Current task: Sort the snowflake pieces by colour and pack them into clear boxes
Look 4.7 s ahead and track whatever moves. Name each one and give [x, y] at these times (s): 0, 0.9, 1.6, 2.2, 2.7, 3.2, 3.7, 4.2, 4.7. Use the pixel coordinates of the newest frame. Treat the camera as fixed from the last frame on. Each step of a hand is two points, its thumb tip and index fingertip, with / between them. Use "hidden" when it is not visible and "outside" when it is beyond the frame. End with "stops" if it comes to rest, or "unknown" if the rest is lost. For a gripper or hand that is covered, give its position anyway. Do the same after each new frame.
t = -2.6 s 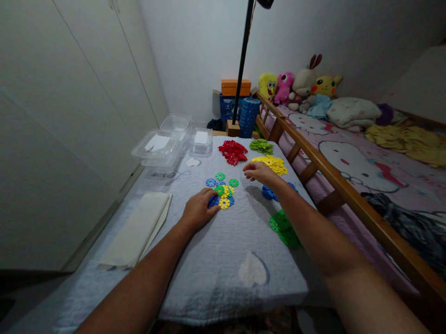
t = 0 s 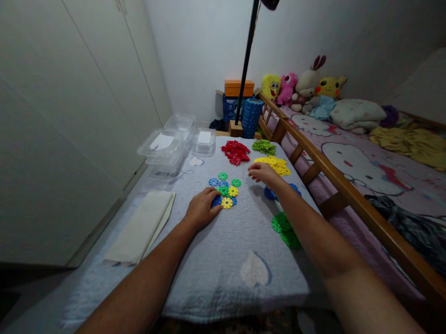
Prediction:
yellow snowflake piece: [233, 191] [248, 177] [277, 167] hidden hidden hidden hidden hidden hidden
green snowflake piece: [236, 183] [236, 183] [236, 183] [236, 183] [236, 183] [237, 183] [283, 196] [298, 215] hidden
left hand: [220, 206]/[222, 195] [223, 209]/[223, 194] [223, 206]/[222, 194] [223, 206]/[222, 194] [223, 204]/[223, 194] [222, 204]/[222, 194] [222, 203]/[222, 194] [223, 204]/[220, 191] [225, 205]/[214, 184]
right hand: [249, 174]/[248, 171] [252, 179]/[253, 177] [276, 160]/[275, 163] [276, 164]/[277, 161] [243, 180]/[240, 179] [241, 185]/[237, 182] [285, 195]/[285, 193] [300, 217]/[297, 217] [274, 204]/[270, 201]

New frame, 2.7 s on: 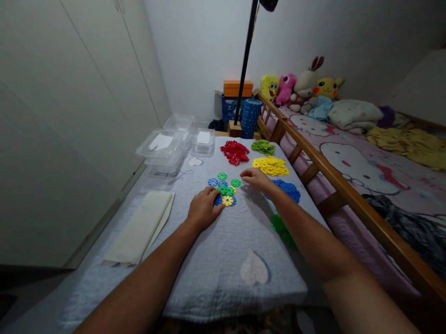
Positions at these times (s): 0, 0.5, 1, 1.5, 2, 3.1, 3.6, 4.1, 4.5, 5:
green snowflake piece: [236, 183] [236, 183] [282, 196] [297, 215] hidden hidden hidden hidden hidden hidden
green snowflake piece: hidden hidden [230, 191] [230, 191] [230, 191] [234, 193] [236, 190] [284, 197] [297, 213] hidden
yellow snowflake piece: [227, 200] [227, 200] [227, 200] [227, 200] [227, 200] [227, 200] [227, 200] [237, 195] stops
left hand: [223, 204]/[222, 194] [221, 204]/[222, 194] [222, 203]/[221, 194] [223, 204]/[220, 191] [225, 205]/[213, 184] [229, 208]/[230, 187] [231, 200]/[232, 185] [244, 201]/[238, 184] [240, 194]/[240, 190] [235, 199]/[230, 185]
right hand: [243, 180]/[240, 179] [240, 185]/[236, 182] [284, 194]/[284, 193] [299, 217]/[297, 216] [273, 204]/[269, 201] [235, 197]/[230, 189] [240, 192]/[238, 191] [289, 195]/[284, 191] [303, 217]/[296, 213] [297, 217]/[291, 212]

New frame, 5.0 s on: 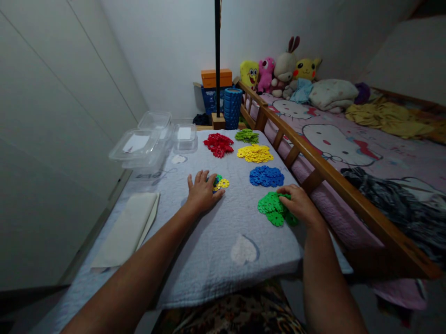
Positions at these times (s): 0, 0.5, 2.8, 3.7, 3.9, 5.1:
yellow snowflake piece: [225, 183] [224, 184] [260, 151] hidden hidden hidden
green snowflake piece: hidden [211, 182] [211, 182] [214, 181] [215, 178] [279, 197]
left hand: [222, 190]/[216, 177] [211, 196]/[205, 182] [212, 196]/[209, 186] stops
right hand: [282, 197]/[276, 194] [228, 188]/[223, 182] [259, 146]/[257, 146] [222, 184]/[217, 178] [223, 183]/[218, 178] [281, 198]/[281, 196]

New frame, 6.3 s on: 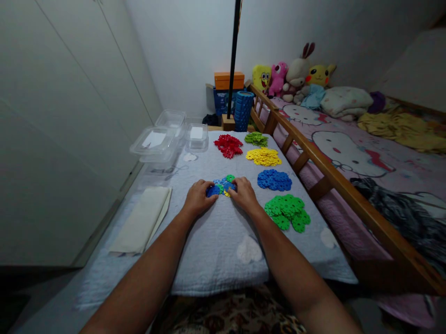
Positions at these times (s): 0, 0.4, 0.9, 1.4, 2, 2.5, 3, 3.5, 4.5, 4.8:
blue snowflake piece: [229, 186] [253, 178] [279, 176] hidden hidden hidden hidden hidden hidden hidden
yellow snowflake piece: [228, 193] [228, 193] [228, 193] [228, 193] [229, 193] [259, 158] [271, 154] hidden hidden hidden
green snowflake piece: [230, 178] [230, 178] [230, 178] [230, 178] [230, 178] [230, 178] [230, 178] [230, 178] [232, 179] [246, 177]
right hand: [230, 189]/[230, 184] [257, 178]/[255, 175] [281, 176]/[278, 175] [246, 182]/[243, 180] [233, 192]/[231, 191] [260, 160]/[261, 159] [269, 147]/[271, 148] unknown

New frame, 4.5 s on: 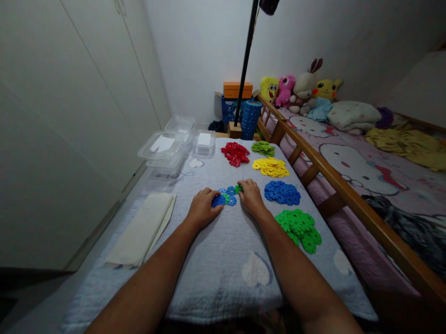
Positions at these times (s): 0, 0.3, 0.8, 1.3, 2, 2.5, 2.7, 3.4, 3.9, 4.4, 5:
green snowflake piece: [238, 188] [254, 188] [295, 209] hidden hidden hidden hidden hidden hidden hidden hidden
blue snowflake piece: [231, 201] [231, 201] [231, 201] [231, 201] [231, 201] [232, 200] [234, 200] [275, 186] [282, 184] hidden hidden
right hand: [241, 191]/[236, 184] [258, 188]/[253, 185] [298, 208]/[295, 206] [300, 216]/[297, 215] [260, 201]/[256, 200] [231, 201]/[231, 196] [232, 202]/[233, 198] [279, 187]/[276, 184] [283, 184]/[279, 181] [234, 196]/[228, 186] [240, 196]/[236, 193]

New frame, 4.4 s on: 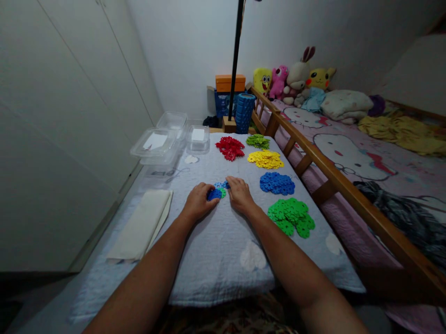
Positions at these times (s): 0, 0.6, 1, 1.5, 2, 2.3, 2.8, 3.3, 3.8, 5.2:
blue snowflake piece: [226, 185] [233, 188] [259, 176] [281, 178] hidden hidden hidden hidden hidden hidden
blue snowflake piece: [219, 186] [219, 186] [219, 186] [219, 186] [219, 186] [219, 185] [222, 188] [232, 188] [243, 184] hidden
right hand: [230, 190]/[224, 180] [236, 189]/[232, 187] [263, 176]/[260, 175] [284, 179]/[281, 178] [252, 179]/[248, 177] [226, 191]/[218, 182] [226, 195]/[219, 186] [229, 192]/[229, 186] [245, 182]/[241, 181] [226, 193]/[220, 187]

